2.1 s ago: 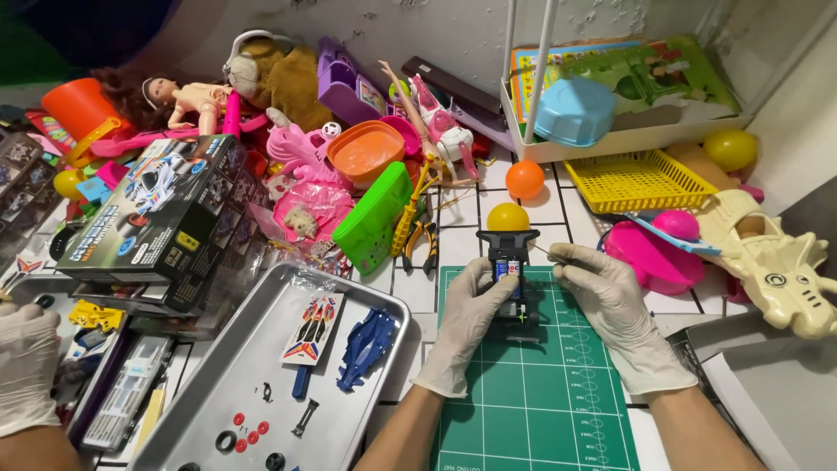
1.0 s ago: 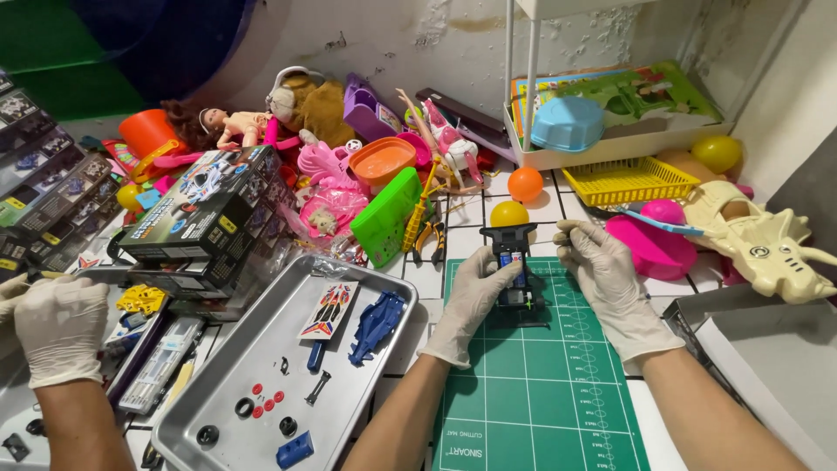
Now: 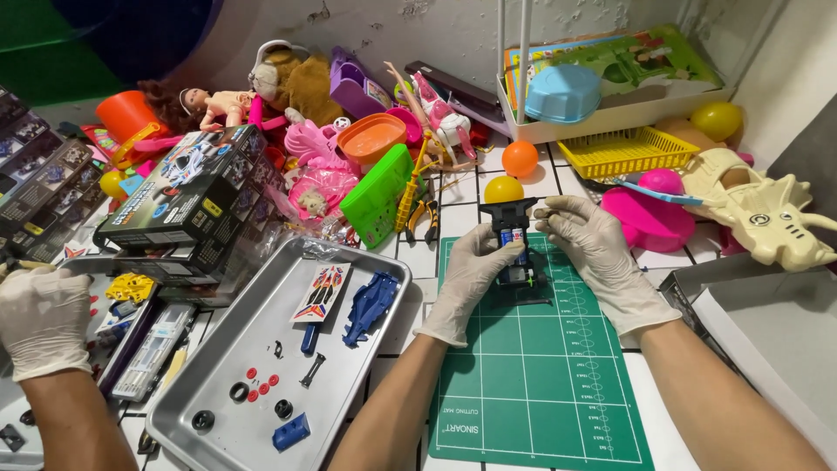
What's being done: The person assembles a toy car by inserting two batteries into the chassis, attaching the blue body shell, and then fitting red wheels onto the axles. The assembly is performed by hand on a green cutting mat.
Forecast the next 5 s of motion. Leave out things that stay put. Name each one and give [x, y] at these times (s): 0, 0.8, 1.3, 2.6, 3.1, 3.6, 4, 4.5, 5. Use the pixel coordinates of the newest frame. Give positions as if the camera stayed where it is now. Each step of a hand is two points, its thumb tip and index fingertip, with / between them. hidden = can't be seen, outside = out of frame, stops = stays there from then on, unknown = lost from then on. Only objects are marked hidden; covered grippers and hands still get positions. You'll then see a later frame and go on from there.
black toy car chassis with batteries: [514, 249] [517, 253] [518, 251] [522, 256] [523, 259] [532, 257] [533, 258] [527, 264] [526, 259]
black wheel hub: [282, 408] [282, 408] [282, 408] [282, 408] [282, 408] [282, 408] [282, 408] [274, 388] [373, 319]
left hand: [538, 245]/[523, 233] [540, 250]/[527, 232] [540, 250]/[526, 233] [537, 249]/[529, 239] [526, 249]/[524, 247] [478, 226]/[468, 236] [280, 357]/[263, 339] [285, 407]/[279, 390] [487, 234]/[487, 219]
right hand: [546, 217]/[549, 199] [541, 218]/[546, 204] [538, 218]/[545, 202] [535, 221]/[540, 208] [539, 233]/[542, 215] [537, 226]/[541, 212] [540, 228]/[541, 212] [533, 230]/[536, 213] [530, 226]/[536, 212]

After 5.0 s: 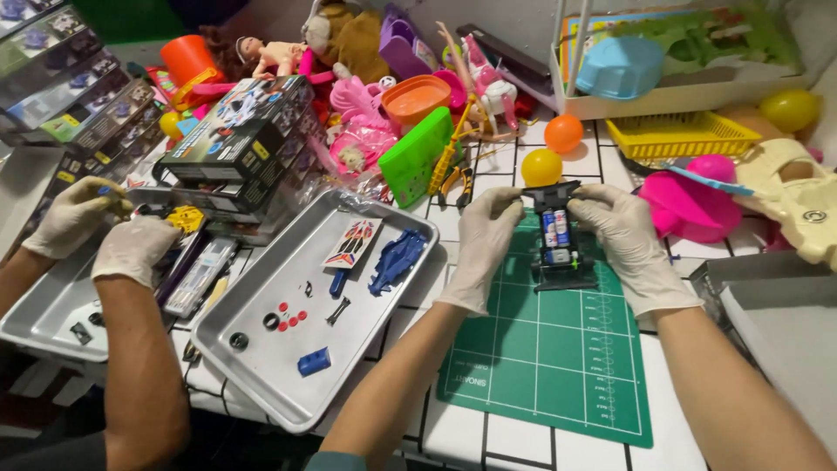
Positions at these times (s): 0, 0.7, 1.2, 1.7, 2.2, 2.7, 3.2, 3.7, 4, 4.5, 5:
black wheel hub: [399, 274] [519, 212] [523, 214] [521, 212] [521, 211] [520, 211] [521, 211] [523, 215] [522, 216] hidden hidden
left hand: [521, 205]/[522, 189] [518, 215]/[509, 205] [522, 218]/[520, 203] [522, 216]/[519, 204] [523, 216]/[519, 203] [524, 216]/[519, 204] [520, 215]/[516, 198] [526, 220]/[521, 204] [524, 221]/[514, 208] stops
right hand: [566, 201]/[574, 189] [560, 200]/[572, 191] [563, 199]/[579, 190] [570, 195]/[579, 195] [563, 197]/[571, 194] [563, 202]/[574, 194] [560, 207]/[575, 194] [561, 206]/[578, 198] [562, 206]/[580, 199] [560, 207]/[575, 208] [555, 209]/[572, 208]

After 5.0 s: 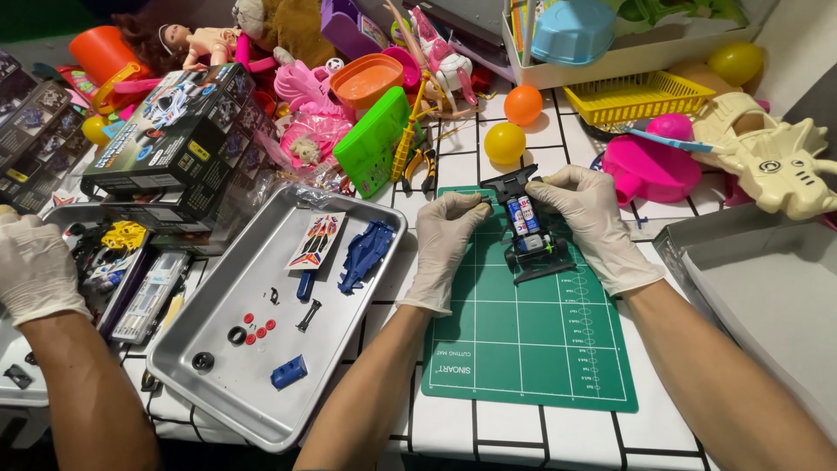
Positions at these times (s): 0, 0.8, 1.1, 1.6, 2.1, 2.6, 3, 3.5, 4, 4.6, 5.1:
black rubber tire ring: [237, 335] [237, 335] [237, 335] [237, 335] [237, 335] [237, 335] [237, 335] [237, 335] [237, 335] [237, 335] [319, 284]
left hand: [495, 206]/[482, 193] [494, 207]/[483, 196] [497, 209]/[486, 195] [495, 206]/[486, 197] [498, 208]/[488, 197] [496, 207]/[488, 197] [493, 202]/[490, 198] [496, 205]/[485, 194] [496, 205]/[487, 199] [433, 244]/[421, 253] [247, 333]/[237, 336]

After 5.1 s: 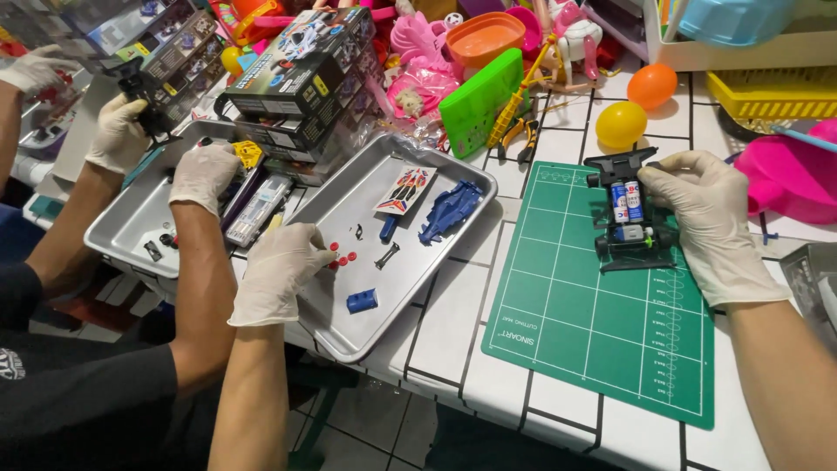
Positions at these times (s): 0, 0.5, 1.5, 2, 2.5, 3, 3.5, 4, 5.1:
black toy car chassis with batteries: [628, 209] [628, 214] [632, 211] [643, 216] stops
black rubber tire ring: [407, 227] [528, 181] [599, 173] [610, 177] [610, 180] stops
left hand: [334, 258]/[324, 260] [533, 197]/[542, 171] [601, 185]/[597, 166] [614, 190]/[606, 166] [611, 187]/[608, 172] [615, 188]/[609, 171] [623, 202]/[612, 175] [615, 199]/[608, 175] [616, 187]/[609, 175]
right hand: [641, 170]/[659, 165] [634, 176]/[652, 155] [628, 174]/[643, 156] [612, 183]/[640, 160] [607, 192]/[640, 167] stops

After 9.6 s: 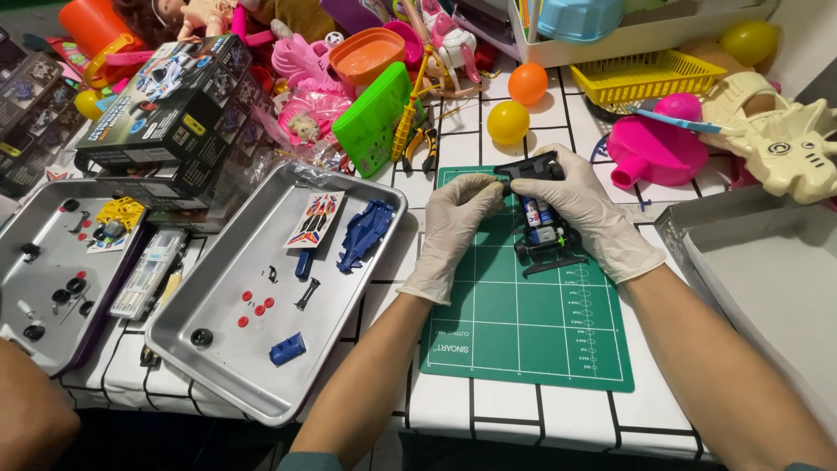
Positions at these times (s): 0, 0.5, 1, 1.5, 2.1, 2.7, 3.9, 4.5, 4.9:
black toy car chassis with batteries: [540, 213] [543, 214] [542, 212] [542, 212] [542, 212] [539, 208] [519, 211] stops
left hand: [505, 186]/[499, 179] [512, 196]/[504, 183] [512, 190]/[505, 179] [516, 191]/[507, 180] [518, 194]/[506, 180] [536, 199]/[509, 177] [516, 212]/[492, 178] [515, 212]/[487, 177] [507, 201]/[503, 201]
right hand: [503, 191]/[528, 165] [503, 196]/[525, 170] [504, 192]/[527, 167] [503, 193]/[525, 167] [506, 193]/[527, 167] [501, 179]/[524, 158] [532, 170]/[546, 152] [524, 216]/[512, 197] [528, 217]/[515, 199]

